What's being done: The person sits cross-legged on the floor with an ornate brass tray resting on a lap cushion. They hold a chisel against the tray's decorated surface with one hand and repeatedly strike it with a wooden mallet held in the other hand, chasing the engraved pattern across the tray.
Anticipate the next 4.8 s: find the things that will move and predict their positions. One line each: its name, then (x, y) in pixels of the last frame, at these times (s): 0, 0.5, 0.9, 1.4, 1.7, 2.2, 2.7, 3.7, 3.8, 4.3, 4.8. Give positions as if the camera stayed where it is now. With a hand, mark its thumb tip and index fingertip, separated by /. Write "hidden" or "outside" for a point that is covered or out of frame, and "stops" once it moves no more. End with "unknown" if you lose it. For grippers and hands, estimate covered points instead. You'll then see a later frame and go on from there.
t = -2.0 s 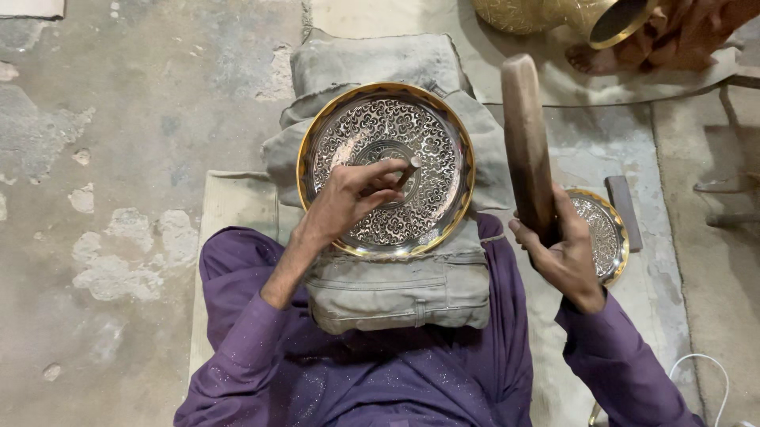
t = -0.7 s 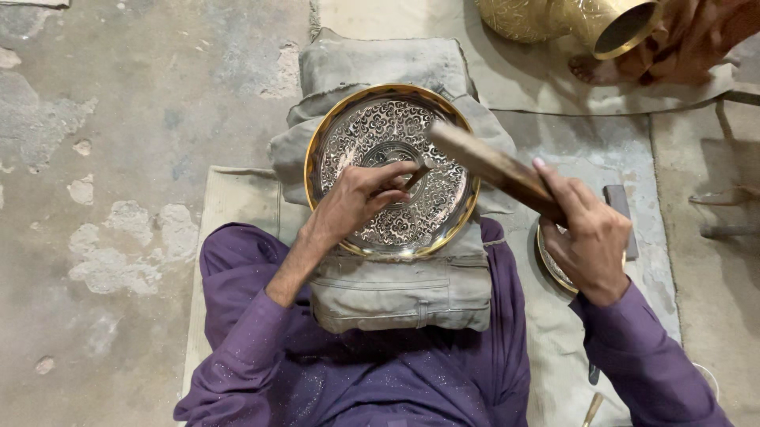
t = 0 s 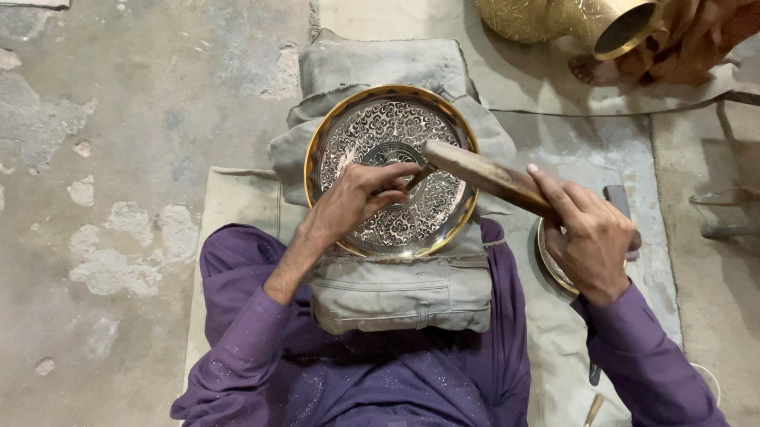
wooden mallet stick: (499, 181) (498, 184) (529, 173) (539, 171) (541, 170) (550, 163) (535, 175) (520, 181) (538, 173) (514, 183) (557, 169)
right hand: (557, 211)/(534, 167) (553, 221)/(529, 174) (548, 217)/(553, 165) (533, 217)/(549, 174) (532, 219)/(548, 177) (531, 217)/(546, 183) (533, 216)/(549, 174) (547, 219)/(551, 178) (530, 222)/(546, 185) (534, 229)/(538, 187) (534, 218)/(552, 188)

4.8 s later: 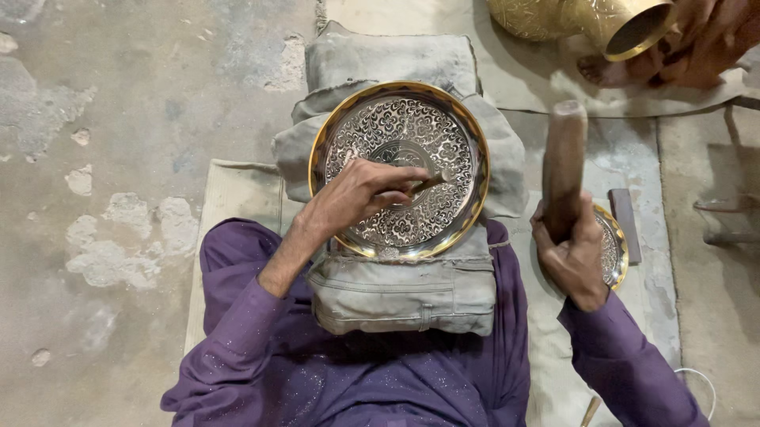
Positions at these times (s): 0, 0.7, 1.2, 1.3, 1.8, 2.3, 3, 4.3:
wooden mallet stick: (563, 171) (497, 193) (506, 193) (542, 179) (518, 192) (502, 198) (514, 195) (521, 205)
right hand: (538, 220)/(558, 190) (547, 225)/(533, 182) (538, 224)/(537, 185) (526, 226)/(539, 192) (529, 231)/(534, 188) (534, 233)/(527, 197) (530, 236)/(532, 197) (533, 235)/(541, 208)

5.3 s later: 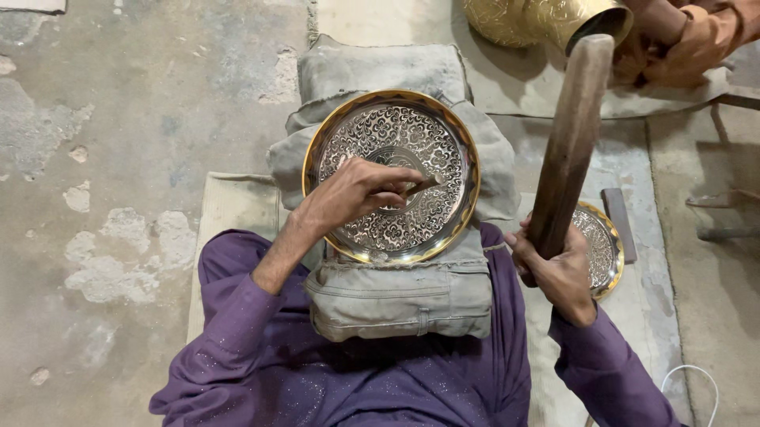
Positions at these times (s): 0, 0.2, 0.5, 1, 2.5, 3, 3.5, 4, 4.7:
wooden mallet stick: (570, 148) (489, 176) (528, 162) (478, 176) (482, 169) (464, 177) (461, 183) (522, 155) (500, 164)
right hand: (514, 236)/(526, 226) (501, 233)/(520, 218) (505, 229)/(523, 215) (503, 236)/(514, 220) (497, 230)/(514, 213) (499, 235)/(509, 214) (500, 240)/(507, 214) (493, 227)/(511, 210) (498, 224)/(517, 206)

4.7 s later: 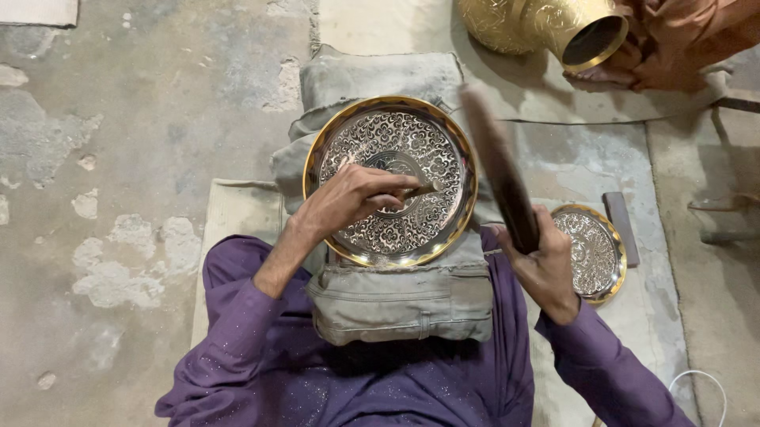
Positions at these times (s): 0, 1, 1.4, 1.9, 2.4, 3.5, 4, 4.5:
wooden mallet stick: (500, 168) (477, 100) (550, 186) (502, 176) (495, 188) (513, 186) (496, 196) (493, 199)
small metal chisel: (419, 191) (361, 167) (405, 184) (415, 191) stops
left hand: (401, 207)/(422, 181) (359, 193)/(360, 156) (393, 207)/(405, 173) (404, 212)/(416, 180) (405, 212)/(420, 181) (406, 212)/(426, 179) stops
right hand: (499, 229)/(518, 210) (470, 175)/(484, 163) (474, 240)/(490, 232) (499, 237)/(519, 197) (528, 231)/(522, 179) (532, 232)/(544, 187) (540, 225)/(534, 193) (536, 230)/(531, 198)

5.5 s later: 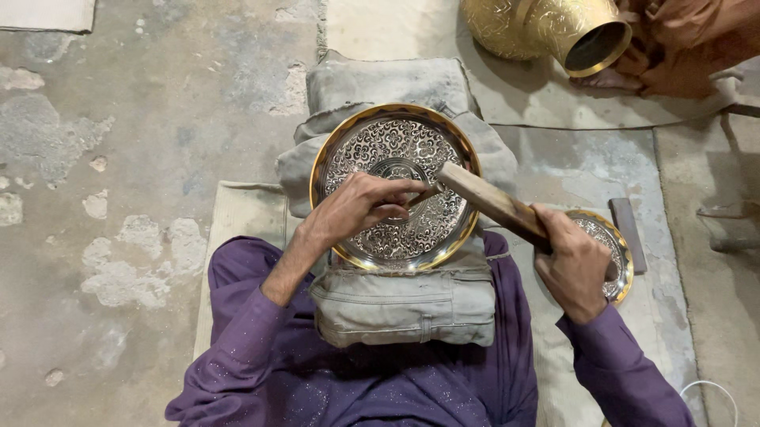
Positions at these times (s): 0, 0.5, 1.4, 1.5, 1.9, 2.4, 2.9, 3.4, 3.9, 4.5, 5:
wooden mallet stick: (496, 205) (495, 205) (503, 201) (533, 188) (496, 204) (494, 207) (543, 186) (529, 191) (509, 198) (553, 179) (548, 185)
right hand: (543, 239)/(537, 206) (539, 241)/(532, 211) (539, 233)/(540, 202) (530, 231)/(536, 204) (536, 234)/(535, 208) (537, 240)/(528, 206) (527, 230)/(536, 205) (527, 229)/(538, 204) (537, 232)/(539, 203) (519, 227)/(529, 205) (515, 229)/(526, 209)

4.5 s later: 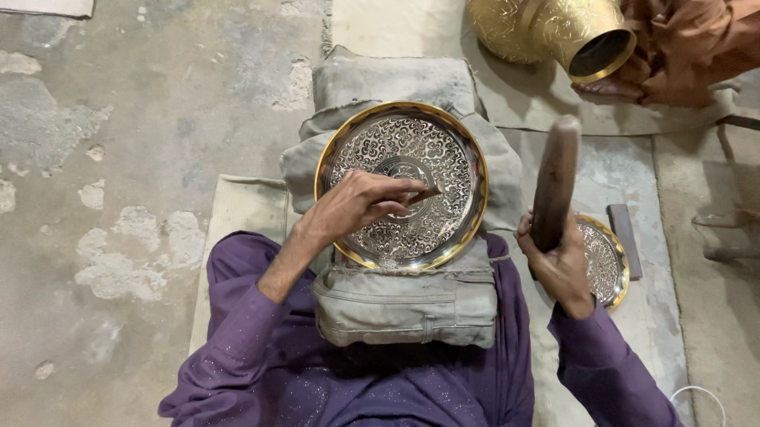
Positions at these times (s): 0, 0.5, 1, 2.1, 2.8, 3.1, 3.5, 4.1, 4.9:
wooden mallet stick: (555, 184) (549, 190) (533, 201) (536, 215) (501, 232) (522, 204) (539, 196) (491, 212) (491, 213)
right hand: (519, 230)/(530, 209) (515, 232)/(527, 212) (515, 233)/(523, 217) (515, 245)/(522, 232) (520, 256)/(521, 230) (516, 253)/(531, 213) (532, 239)/(556, 197) (530, 250)/(523, 207) (530, 247)/(523, 205)

